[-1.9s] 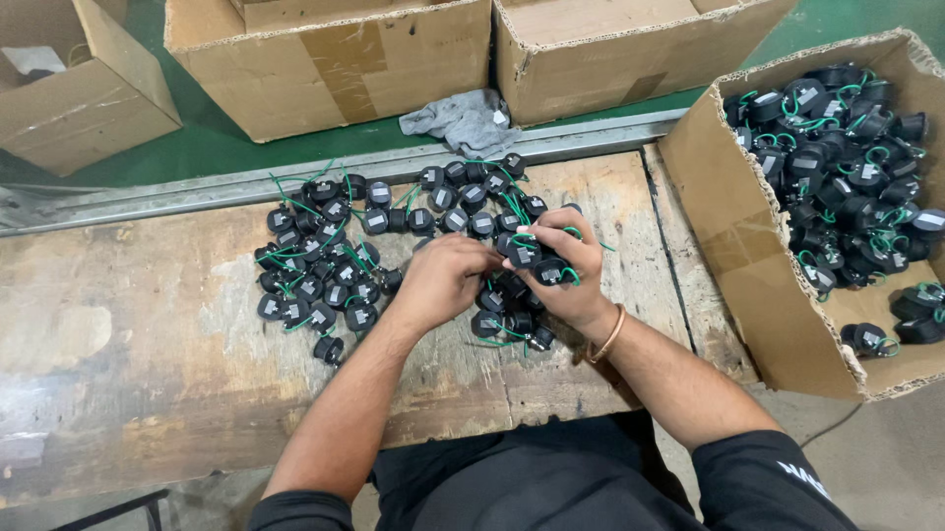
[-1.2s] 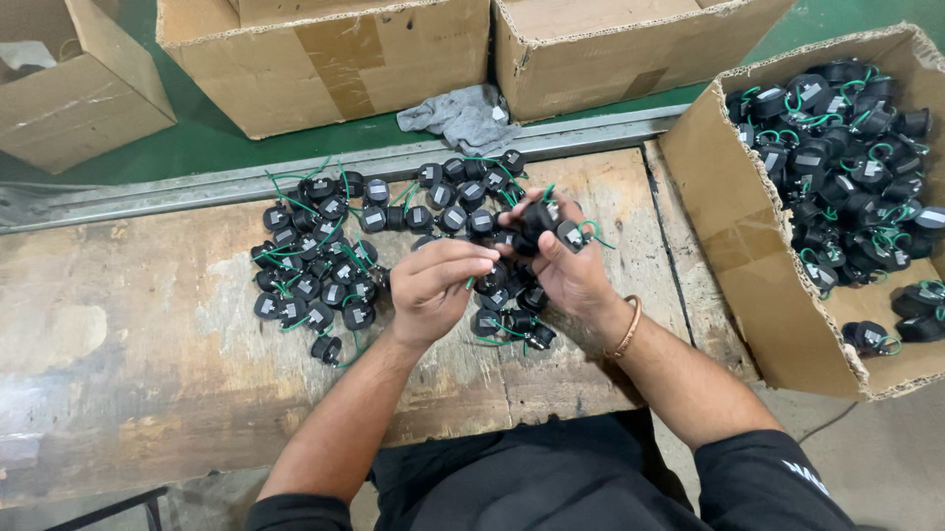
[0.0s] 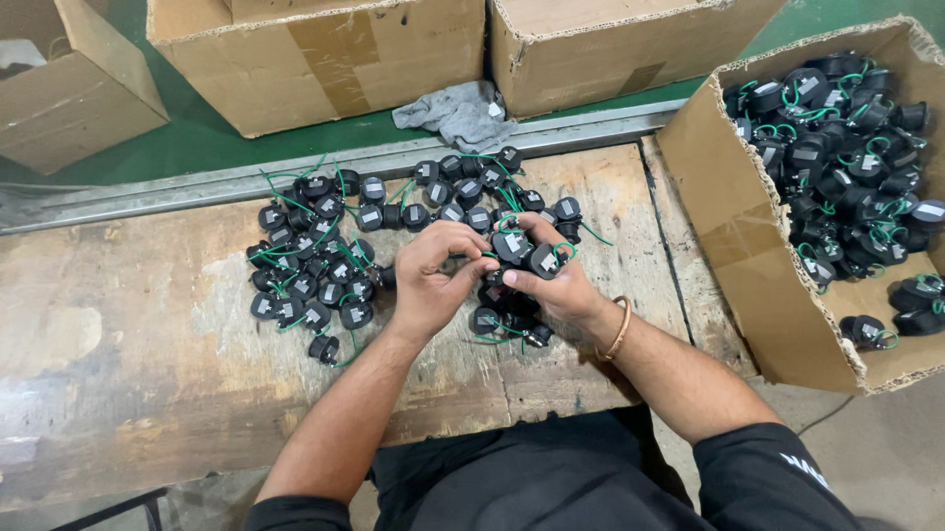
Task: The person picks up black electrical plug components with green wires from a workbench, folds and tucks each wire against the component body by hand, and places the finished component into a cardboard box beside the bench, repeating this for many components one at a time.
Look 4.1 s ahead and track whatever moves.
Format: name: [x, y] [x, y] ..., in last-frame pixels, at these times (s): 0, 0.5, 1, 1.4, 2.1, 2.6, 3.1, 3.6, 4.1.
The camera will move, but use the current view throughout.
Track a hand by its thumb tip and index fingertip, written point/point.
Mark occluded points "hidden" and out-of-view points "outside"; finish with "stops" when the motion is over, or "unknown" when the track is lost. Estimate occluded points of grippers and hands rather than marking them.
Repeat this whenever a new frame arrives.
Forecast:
bunch of black plugs with green wires: [530, 252] [586, 177] [563, 183] [543, 213] [535, 233] [536, 248] [580, 215] [855, 122] hidden
black plug with green wire: [498, 280] [571, 211] [548, 214] [512, 235] hidden hidden hidden hidden hidden
black plug with green wire: hidden [491, 292] [502, 277] [476, 274] [497, 264] [495, 272] [526, 232] [824, 149] hidden
left hand: [496, 264]/[474, 259] [469, 280]/[503, 276] [478, 270]/[494, 263] [475, 260]/[462, 249] [482, 260]/[482, 244] [489, 255]/[475, 250] [479, 251]/[471, 238] [484, 248]/[482, 231] [489, 249]/[489, 231]
right hand: [505, 277]/[506, 223] [604, 185]/[595, 153] [575, 196]/[576, 156] [529, 243]/[531, 176] [514, 270]/[516, 198] [504, 284]/[519, 213] [544, 246]/[566, 177] [883, 148]/[889, 119] [902, 165]/outside

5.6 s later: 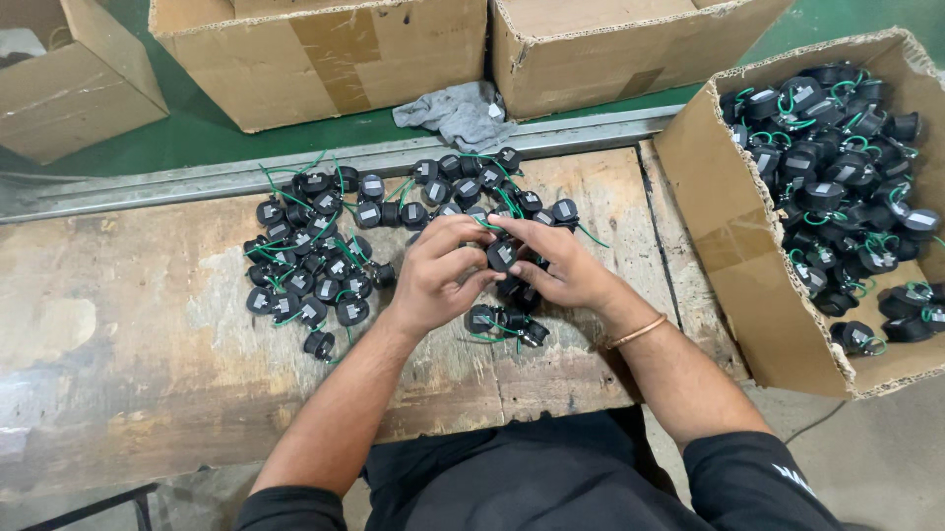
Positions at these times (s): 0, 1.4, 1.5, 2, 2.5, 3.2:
black plug with green wire: [502, 255] [538, 268] [537, 269] [541, 260] [546, 251] [558, 234]
black plug with green wire: hidden [518, 262] [515, 261] [502, 281] [527, 242] [540, 222]
left hand: [498, 277]/[481, 264] [484, 261]/[489, 253] [487, 269]/[490, 261] [498, 266]/[481, 256] [499, 279]/[480, 259] [524, 415]/[538, 361]
right hand: [511, 270]/[494, 218] [514, 286]/[497, 241] [517, 288]/[499, 240] [504, 294]/[487, 254] [520, 248]/[516, 224] [525, 229]/[532, 208]

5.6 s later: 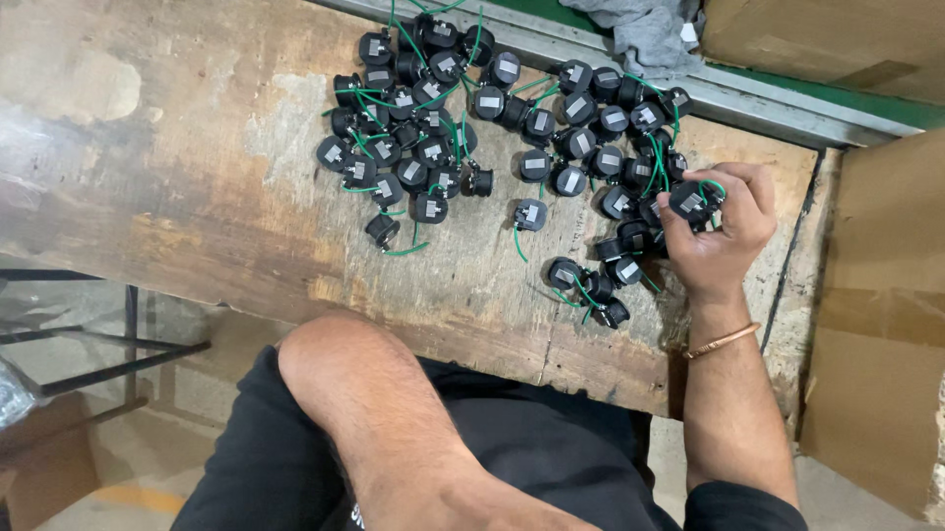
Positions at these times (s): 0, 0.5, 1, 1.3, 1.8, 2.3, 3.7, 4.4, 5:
black plug with green wire: [688, 201] [691, 201] [682, 200] [682, 202] [673, 198] [630, 217] hidden hidden hidden
black plug with green wire: [529, 215] [529, 215] [529, 215] [527, 215] [524, 214] [600, 226] [616, 222] [661, 201] hidden
black plug with green wire: [533, 167] [533, 167] [533, 167] [533, 167] [533, 167] [533, 167] [533, 167] [575, 159] [607, 247]
right hand: [662, 193]/[690, 185] [663, 196]/[692, 181] [655, 195]/[683, 178] [656, 192]/[685, 178] [648, 194]/[691, 150] [593, 244]/[621, 172] [588, 234]/[612, 189] [603, 222]/[662, 142] [567, 265]/[584, 220]

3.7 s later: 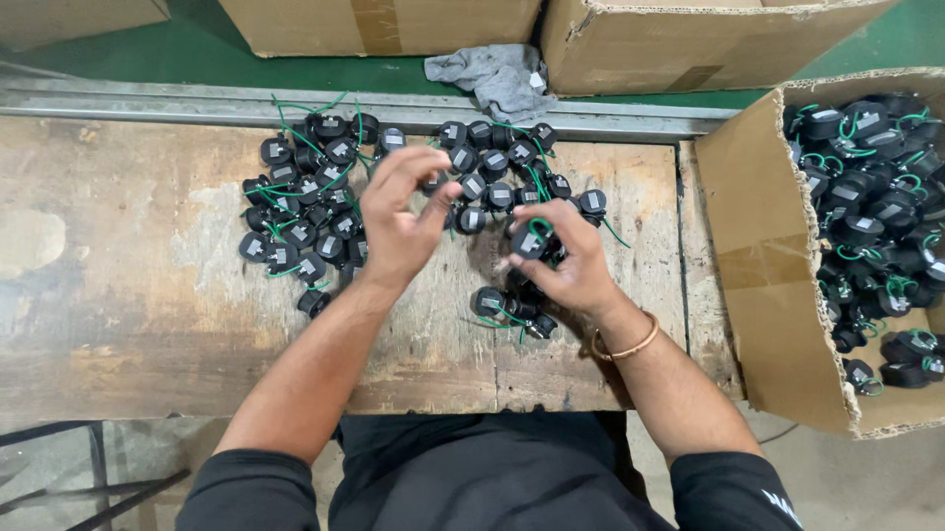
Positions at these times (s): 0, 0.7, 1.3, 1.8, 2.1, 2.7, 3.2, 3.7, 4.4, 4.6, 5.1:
black plug with green wire: [529, 242] [560, 215] hidden hidden hidden hidden hidden hidden hidden hidden hidden
black plug with green wire: [434, 181] [458, 199] [514, 265] [496, 260] [536, 233] [597, 238] [624, 221] [624, 225] [542, 259] [528, 271] [533, 268]
black plug with green wire: [487, 302] [487, 302] [487, 302] [487, 302] [487, 302] hidden hidden hidden [474, 235] [493, 252] [502, 255]
black plug with green wire: [542, 326] [542, 326] [542, 326] [542, 326] [542, 326] [542, 326] [539, 319] [494, 265] hidden hidden hidden
left hand: [463, 184]/[447, 159] [437, 190]/[437, 175] [506, 267]/[515, 248] [501, 247]/[483, 238] [495, 258]/[481, 238] [515, 354]/[553, 292] [533, 336]/[533, 306] [480, 280]/[484, 256] [492, 262]/[468, 196] [504, 284]/[477, 207] [481, 236]/[477, 212]
right hand: [515, 259]/[521, 215] [523, 245]/[551, 166] [502, 291]/[505, 248] [484, 279]/[492, 239] [508, 257]/[523, 220] [543, 235]/[562, 231] [578, 210]/[592, 208] [569, 213]/[587, 213] [495, 261]/[498, 210] [482, 286]/[480, 225] [485, 279]/[497, 237]

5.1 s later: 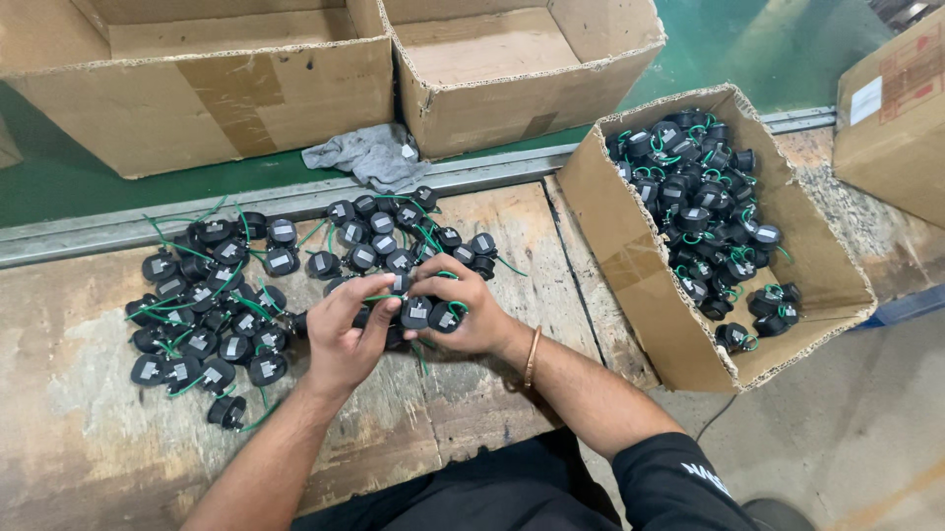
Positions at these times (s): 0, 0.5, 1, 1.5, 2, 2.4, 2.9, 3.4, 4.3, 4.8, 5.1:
black plug with green wire: [446, 316] [458, 304] [437, 327] [530, 269] hidden hidden hidden hidden hidden hidden hidden
black plug with green wire: [416, 311] [431, 294] [413, 313] [508, 249] hidden hidden hidden hidden hidden hidden hidden
black plug with green wire: hidden hidden hidden hidden hidden hidden hidden hidden [434, 312] [431, 306] [457, 280]
left hand: [396, 298]/[385, 277] [404, 311]/[416, 289] [408, 303]/[388, 298] [422, 314]/[412, 293] [428, 342]/[429, 321] [418, 369]/[429, 345] [421, 364]/[418, 333] [415, 331]/[420, 317] [414, 306]/[427, 289] [428, 295]/[408, 292] [411, 303]/[384, 298]
right hand: [412, 338]/[413, 295] [421, 314]/[431, 275] [411, 325]/[414, 294] [480, 251]/[518, 228] [781, 198]/[762, 173] [817, 232]/[755, 151] [829, 242]/[788, 161] [534, 251]/[527, 209] [444, 325]/[426, 290] [428, 317]/[422, 287] [438, 297]/[446, 266]

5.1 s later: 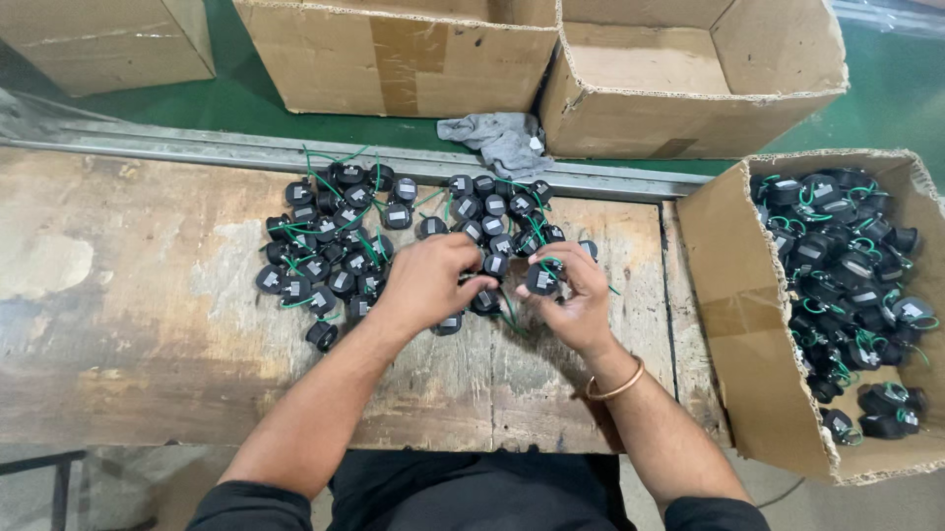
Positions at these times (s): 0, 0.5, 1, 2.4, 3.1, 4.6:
black plug with green wire: [542, 279] [554, 277] [564, 276] hidden hidden hidden
black plug with green wire: hidden hidden [493, 276] [546, 298] [540, 271] hidden
black plug with green wire: [484, 301] [484, 301] [484, 301] [484, 306] [502, 296] [560, 289]
left hand: [491, 287]/[467, 276] [471, 310]/[464, 293] [487, 273]/[495, 260] [483, 333]/[487, 307] [501, 292]/[509, 280] [482, 347]/[458, 314]
right hand: [518, 290]/[535, 262] [530, 287]/[558, 231] [537, 283]/[568, 230] [522, 316]/[521, 283] [518, 298]/[526, 239] [523, 295]/[538, 279]

